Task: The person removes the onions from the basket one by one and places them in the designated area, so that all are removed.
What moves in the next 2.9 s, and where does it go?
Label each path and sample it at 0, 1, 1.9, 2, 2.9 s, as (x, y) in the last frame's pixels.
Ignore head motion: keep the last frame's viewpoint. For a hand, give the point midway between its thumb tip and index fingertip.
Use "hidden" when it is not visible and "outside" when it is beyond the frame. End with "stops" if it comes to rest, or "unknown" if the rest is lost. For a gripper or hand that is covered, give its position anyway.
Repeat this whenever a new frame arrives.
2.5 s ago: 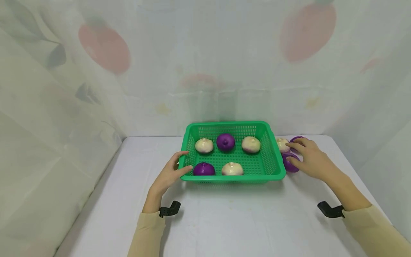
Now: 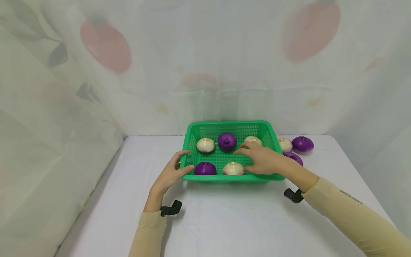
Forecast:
white onion with purple base: (234, 170) (234, 170) (232, 167) (232, 166) (242, 154)
right hand: (235, 163) (223, 168) (222, 169) (222, 169) (234, 158)

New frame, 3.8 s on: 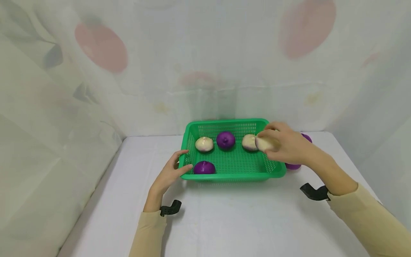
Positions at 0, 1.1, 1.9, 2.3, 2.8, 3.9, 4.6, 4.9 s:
white onion with purple base: (266, 143) (304, 143) (312, 151) (311, 155) stops
right hand: (260, 147) (297, 145) (303, 151) (303, 156) (302, 158) (307, 147) (288, 151) (279, 154)

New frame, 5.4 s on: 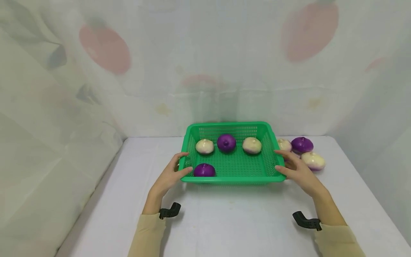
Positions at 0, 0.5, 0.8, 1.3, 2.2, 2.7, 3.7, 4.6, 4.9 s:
purple onion: (204, 171) (204, 171) (204, 171) (204, 171) (204, 171) (204, 171) (207, 168) (205, 159) (200, 154)
left hand: (185, 161) (186, 161) (185, 161) (182, 162) (191, 161) (199, 164) (207, 169) (206, 161) (200, 157)

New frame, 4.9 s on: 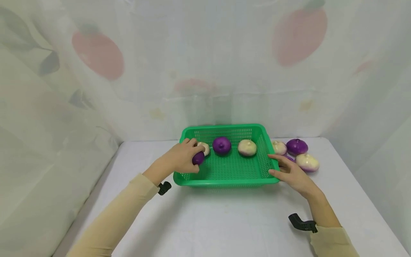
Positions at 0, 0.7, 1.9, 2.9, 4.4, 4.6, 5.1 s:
purple onion: (195, 157) (177, 147) (168, 147) (170, 153) stops
left hand: (195, 160) (178, 149) (169, 148) (174, 153) (177, 137) (183, 136) (193, 132)

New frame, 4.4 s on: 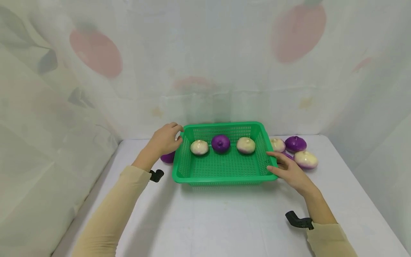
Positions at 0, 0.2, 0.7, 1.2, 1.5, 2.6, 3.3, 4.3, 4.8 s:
white onion with purple base: (200, 148) (200, 148) (200, 148) (200, 148) (200, 148) (201, 148) (203, 139) (191, 131) (178, 131)
left hand: (176, 135) (182, 134) (192, 130) (199, 133) (202, 137) (204, 147) (205, 141) (193, 133) (178, 132)

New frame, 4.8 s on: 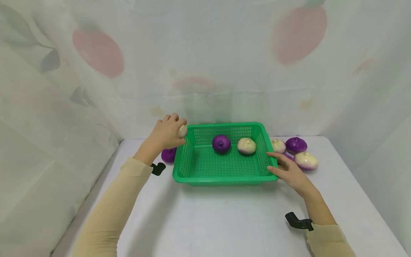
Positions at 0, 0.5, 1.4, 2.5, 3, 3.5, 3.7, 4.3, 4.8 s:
white onion with purple base: (179, 131) (164, 132) (151, 144) (152, 154) stops
left hand: (179, 132) (164, 132) (151, 144) (153, 155) (154, 155) (152, 150) (153, 147) (166, 138) (183, 132)

